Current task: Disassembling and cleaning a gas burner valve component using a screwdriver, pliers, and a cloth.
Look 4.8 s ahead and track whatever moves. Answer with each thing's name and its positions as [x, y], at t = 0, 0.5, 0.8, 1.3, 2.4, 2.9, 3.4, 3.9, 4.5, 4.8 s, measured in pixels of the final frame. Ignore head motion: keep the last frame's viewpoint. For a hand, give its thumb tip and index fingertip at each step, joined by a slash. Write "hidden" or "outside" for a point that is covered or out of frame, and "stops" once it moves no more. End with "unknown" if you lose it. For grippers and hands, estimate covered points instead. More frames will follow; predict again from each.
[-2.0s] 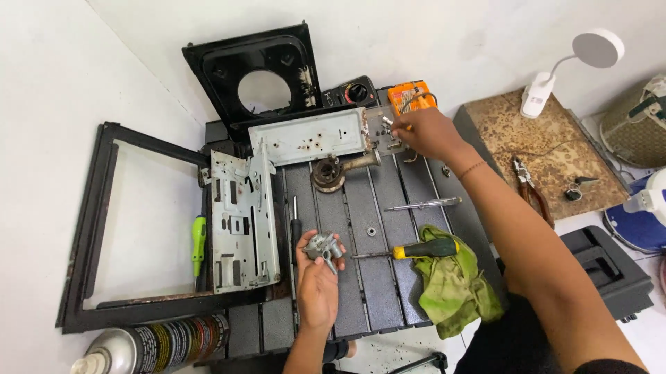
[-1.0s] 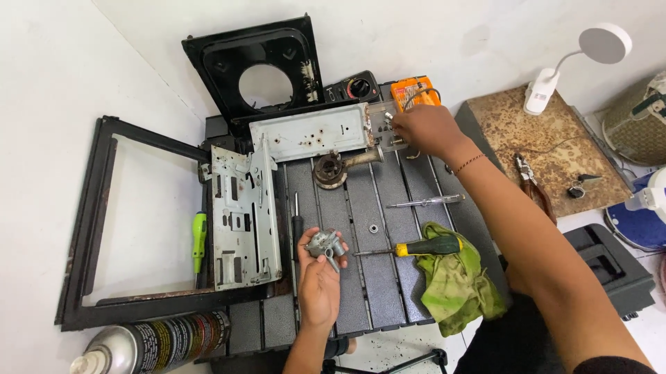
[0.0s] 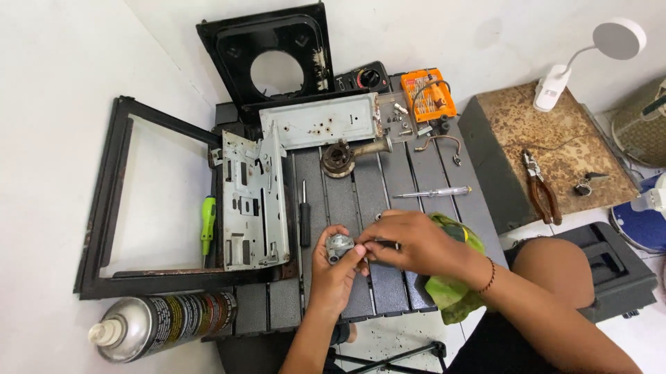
left hand: [362, 248]/[347, 237] [363, 252]/[347, 235] [354, 250]/[340, 234] [352, 251]/[338, 234] [359, 250]/[342, 235] [362, 254]/[345, 239] [356, 255]/[344, 237] [310, 230]/[341, 226] [317, 230]/[341, 226] [319, 231]/[342, 226]
right hand: [365, 250]/[360, 246] [368, 249]/[356, 248] [361, 242]/[354, 241] [356, 247]/[353, 244] [363, 245]/[357, 244] [368, 250]/[363, 250] [371, 246]/[360, 247] [389, 218]/[377, 216] [384, 219]/[383, 221] [384, 218]/[383, 222]

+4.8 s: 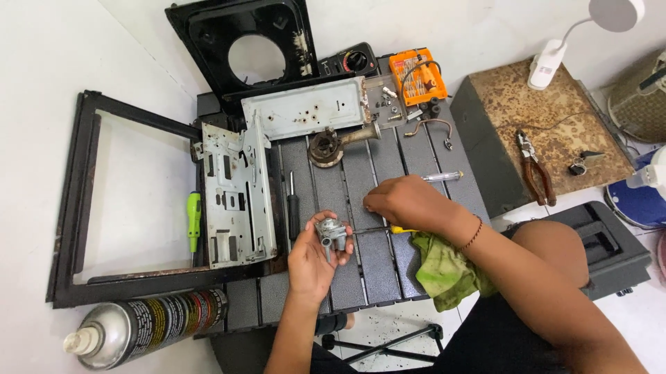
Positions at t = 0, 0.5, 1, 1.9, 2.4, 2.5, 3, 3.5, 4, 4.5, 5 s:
clear-handled tester screwdriver: [437, 178] [437, 178] [437, 178] [437, 178] [437, 178] [437, 178] [437, 178] [437, 178] [437, 178] [410, 185] [332, 239]
yellow and black screwdriver: [402, 229] [402, 229] [402, 229] [402, 229] [402, 229] [402, 229] [402, 229] [402, 229] [391, 231] [397, 215] [397, 215]
left hand: [308, 223]/[333, 217] [313, 223]/[332, 220] [313, 224]/[335, 221] [313, 226]/[333, 222] [312, 226]/[333, 222] [313, 226]/[332, 223] [313, 226]/[332, 223] [316, 229]/[333, 215] [318, 226]/[333, 214] [318, 228]/[330, 212] [318, 232]/[329, 210]
right hand: [375, 207]/[375, 211] [420, 125]/[419, 124] [396, 109]/[395, 107] [396, 109]/[396, 115] [399, 115]/[391, 118] [396, 116]/[389, 118] [397, 116]/[387, 120] [403, 171]/[408, 175] [393, 239]/[393, 229] [423, 187]/[417, 183] [378, 247]/[359, 238]

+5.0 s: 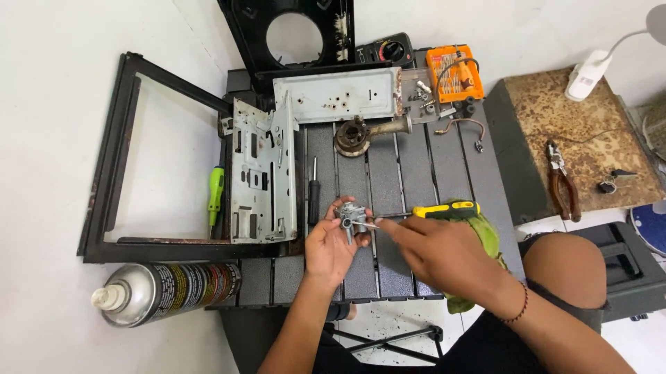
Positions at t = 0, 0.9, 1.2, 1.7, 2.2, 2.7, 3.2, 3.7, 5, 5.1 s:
clear-handled tester screwdriver: [370, 225] [370, 230] [369, 229] [368, 227] [372, 230] [374, 225] [379, 223] [402, 221] [433, 104] [432, 105]
left hand: [338, 221]/[351, 200] [341, 222]/[349, 200] [336, 219]/[344, 198] [339, 222]/[343, 199] [345, 221]/[351, 201] [340, 216]/[348, 199] [367, 230]/[349, 208] [366, 228]/[347, 212] [368, 232]/[357, 215] [369, 231]/[357, 216]
right hand: [401, 242]/[382, 230] [390, 250]/[372, 226] [383, 240]/[366, 231] [384, 238]/[363, 227] [374, 230]/[359, 226] [379, 226]/[364, 225] [386, 223]/[369, 220] [385, 231]/[379, 226] [431, 108]/[437, 119] [431, 108]/[435, 119]

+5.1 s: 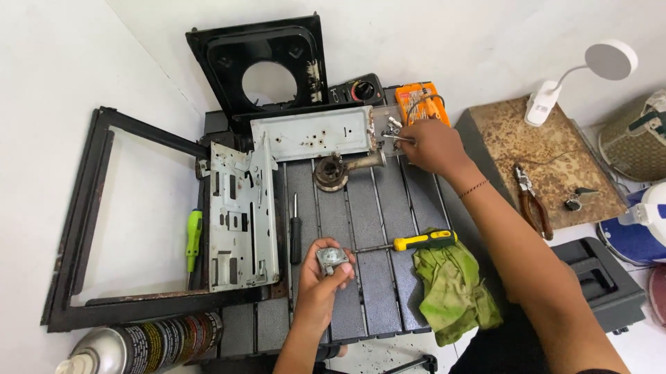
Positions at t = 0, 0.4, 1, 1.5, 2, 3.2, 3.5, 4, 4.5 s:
clear-handled tester screwdriver: [403, 138] [400, 137] [413, 194] [356, 260] [381, 218] [409, 215] stops
left hand: [351, 267]/[337, 251] [351, 268]/[338, 251] [316, 256]/[328, 236] [319, 254]/[328, 236] [320, 254]/[323, 234] [337, 262]/[327, 239] [346, 265]/[350, 239] [343, 263]/[347, 238] [352, 266]/[311, 218]
right hand: [402, 141]/[407, 150] [402, 139]/[405, 146] [420, 202]/[396, 193] [379, 267]/[363, 262] [393, 220]/[384, 220] [347, 256]/[340, 256] [349, 263]/[351, 261] [348, 265]/[347, 260] [352, 256]/[345, 255]

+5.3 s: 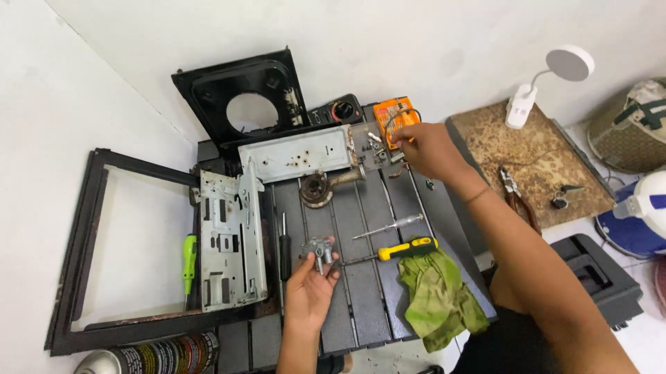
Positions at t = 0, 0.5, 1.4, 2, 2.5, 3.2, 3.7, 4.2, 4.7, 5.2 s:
silver gas valve body: [319, 251] [321, 252] [322, 254] [334, 263] [342, 260] [329, 267] [330, 254] [319, 262] [315, 260] [312, 261]
brown-handled pliers: [515, 195] [515, 195] [515, 195] [515, 195] [515, 195] [515, 195] [517, 194] [518, 204] [478, 175] [383, 302]
left hand: [313, 255]/[321, 243] [318, 257]/[322, 246] [315, 260]/[324, 240] [322, 274]/[338, 246] [351, 274]/[336, 244] [353, 273]/[337, 253] [326, 276]/[333, 241] [317, 271]/[322, 248] [337, 273]/[319, 244] [337, 273]/[316, 244]
right hand: [404, 140]/[394, 144] [384, 155]/[382, 162] [386, 154]/[378, 157] [356, 274]/[342, 262] [358, 269]/[350, 247] [414, 207]/[406, 191] [518, 209]/[538, 215] [509, 215]/[529, 220] [465, 195]/[469, 192] [383, 318]/[365, 298]

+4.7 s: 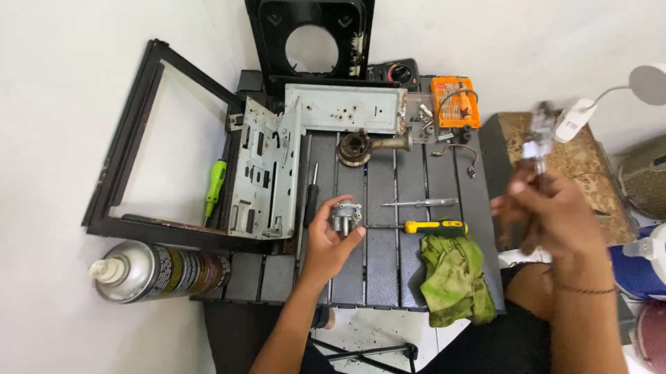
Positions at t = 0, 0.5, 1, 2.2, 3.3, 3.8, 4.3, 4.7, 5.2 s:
silver gas valve body: [346, 215] [341, 216] [341, 219] [343, 223] [351, 231] [362, 247] [336, 234] [344, 247] [348, 247]
brown-handled pliers: [533, 171] [401, 271] [396, 272] [390, 275] [395, 283] [408, 292] [493, 266] [557, 202] [544, 203]
left hand: [364, 233]/[352, 201] [364, 233]/[349, 201] [358, 234]/[350, 204] [352, 234]/[354, 209] [378, 231]/[363, 220] [355, 267]/[379, 253] [354, 247]/[338, 230] [359, 259]/[350, 231] [363, 260]/[352, 232]
right hand: [513, 188]/[517, 186] [403, 285]/[384, 263] [396, 291]/[377, 273] [392, 295]/[396, 285] [389, 291]/[391, 308] [403, 299]/[417, 328] [487, 247]/[482, 270] [548, 198]/[562, 215] [528, 218]/[547, 224]

